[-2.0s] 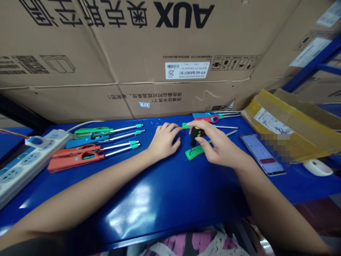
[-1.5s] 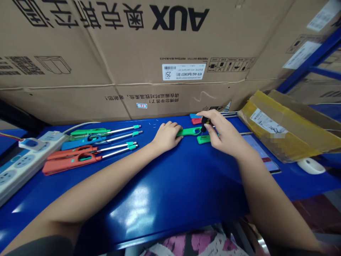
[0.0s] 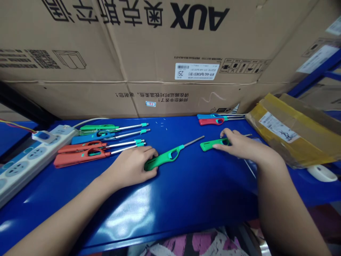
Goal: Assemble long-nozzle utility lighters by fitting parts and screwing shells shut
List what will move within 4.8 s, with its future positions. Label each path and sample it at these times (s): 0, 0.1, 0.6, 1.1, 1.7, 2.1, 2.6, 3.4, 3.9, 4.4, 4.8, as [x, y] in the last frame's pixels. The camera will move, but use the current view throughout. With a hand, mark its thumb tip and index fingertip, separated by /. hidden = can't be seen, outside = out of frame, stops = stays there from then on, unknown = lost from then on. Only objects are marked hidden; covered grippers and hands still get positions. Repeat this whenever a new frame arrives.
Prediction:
black and yellow screwdriver: [241, 154] [235, 157] [232, 147] [209, 136] [173, 119] [180, 127] [201, 137] [202, 138] [199, 144] [198, 146] [197, 148]
green utility lighter: [217, 144] [216, 144] [216, 130] [206, 129] stops
green utility lighter: [166, 156] [165, 157] [166, 159] [174, 161] [173, 163] [173, 162] [187, 171] stops
left hand: [155, 167]/[157, 161] [153, 167]/[155, 162] [152, 169]/[157, 163] [164, 169]/[169, 161] [166, 171]/[171, 161] [165, 171]/[170, 160] [181, 183]/[178, 167] [169, 161]/[170, 162] [168, 164]/[168, 165] stops
right hand: [214, 144]/[222, 141] [207, 146]/[218, 143] [210, 126]/[216, 128] unknown

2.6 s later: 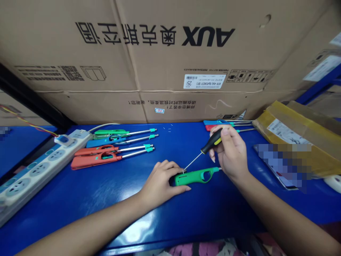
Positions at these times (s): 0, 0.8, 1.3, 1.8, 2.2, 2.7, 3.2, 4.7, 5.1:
black and yellow screwdriver: [211, 143] [211, 144] [210, 150] [208, 151] [207, 153] [206, 153] [204, 149] [202, 160] [198, 162]
left hand: [190, 189]/[186, 172] [179, 166]/[180, 167] [178, 169]/[178, 170] [178, 169]/[177, 171] [177, 170]/[177, 170] [176, 169]/[174, 171] [176, 168]/[176, 168] [183, 191]/[182, 179] [183, 191]/[182, 179]
right hand: [223, 128]/[215, 132] [227, 132]/[219, 136] [225, 142]/[219, 142] [222, 143]/[216, 143] [217, 146]/[215, 146] [213, 147]/[212, 147] [207, 149]/[208, 137] [199, 166]/[199, 148] [194, 170]/[194, 149]

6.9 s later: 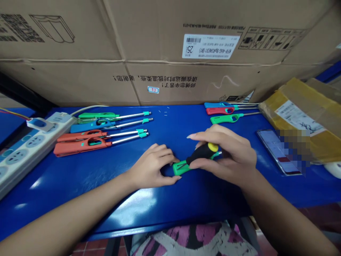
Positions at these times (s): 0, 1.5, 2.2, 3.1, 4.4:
black and yellow screwdriver: [201, 153] [192, 155] [191, 155] [189, 159] [186, 153]
right hand: [197, 163]/[188, 132] [194, 169]/[180, 141] [192, 170]/[182, 137] [187, 168]/[180, 147] [188, 161]/[180, 148]

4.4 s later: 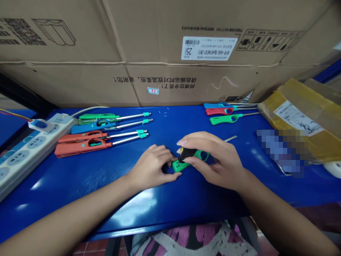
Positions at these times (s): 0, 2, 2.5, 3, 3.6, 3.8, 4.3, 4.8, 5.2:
black and yellow screwdriver: [185, 153] [219, 133] [200, 135] [188, 140] [186, 132] stops
green utility lighter: [189, 161] [226, 126] [229, 127] stops
red lighter cover shell: [84, 146] hidden [146, 155] [156, 161] [176, 157] [175, 147] [176, 145] [176, 140] [176, 140]
red lighter base shell: [84, 151] hidden [147, 157] [156, 164] [174, 163] [172, 162] [172, 162] [175, 151] [176, 149]
lighter fuel tank and nozzle assembly: [122, 142] hidden [173, 154] [187, 160] [187, 162] [185, 161] [185, 161] [181, 148] [182, 147]
right hand: [187, 161]/[180, 148] [214, 132]/[212, 124] [203, 142]/[194, 129] [196, 143]/[185, 135] [192, 160]/[191, 156] [192, 146]/[189, 146] [190, 151]/[188, 150] [193, 152]/[192, 151] [195, 147]/[191, 146]

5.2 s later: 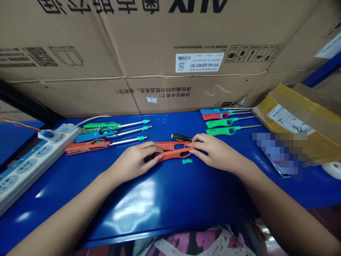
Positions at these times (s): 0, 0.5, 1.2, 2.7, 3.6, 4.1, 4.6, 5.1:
red lighter base shell: [174, 154] [176, 164] [179, 170] stops
lighter fuel tank and nozzle assembly: [179, 152] [180, 152] [180, 152] [188, 150] [178, 156] [181, 158] [179, 163] [179, 165]
small teal plastic trigger piece: [187, 161] [188, 168] [189, 156] [187, 153] hidden hidden hidden hidden
left hand: [160, 158]/[164, 155] [161, 171]/[164, 169] [163, 174]/[167, 173] [159, 156]/[160, 154] [168, 169]/[171, 157] [167, 177]/[168, 167] [173, 169]/[175, 168] [169, 180]/[170, 165]
right hand: [191, 151]/[189, 151] [192, 168]/[194, 165] [191, 159]/[190, 158] [215, 150]/[214, 149] [181, 160]/[176, 157] [185, 160]/[183, 159] [184, 160]/[182, 162] [181, 167]/[178, 166]

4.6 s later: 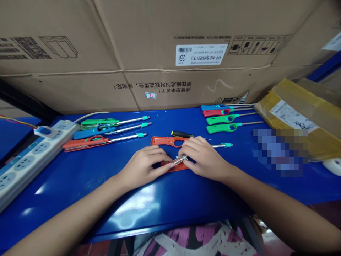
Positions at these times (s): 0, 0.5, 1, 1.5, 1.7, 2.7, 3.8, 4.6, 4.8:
red lighter base shell: [176, 166] [177, 166] [177, 167] [178, 167] [178, 167] [181, 165] [173, 155] [167, 157] [172, 163]
lighter fuel tank and nozzle assembly: [180, 160] [179, 161] [178, 166] [179, 167] [179, 167] [190, 162] [183, 152] [178, 153] [178, 156]
left hand: [173, 166]/[175, 164] [169, 177]/[170, 162] [165, 173]/[167, 164] [165, 173]/[165, 164] [165, 174]/[164, 164] [171, 172]/[172, 168] [162, 161]/[163, 159] [162, 162]/[162, 153] [172, 164]/[174, 153]
right hand: [184, 157]/[182, 159] [181, 164]/[178, 163] [177, 170]/[177, 167] [182, 169]/[179, 168] [182, 169]/[179, 168] [204, 161]/[201, 161] [196, 150]/[193, 152] [187, 156]/[184, 156] [185, 158]/[181, 157]

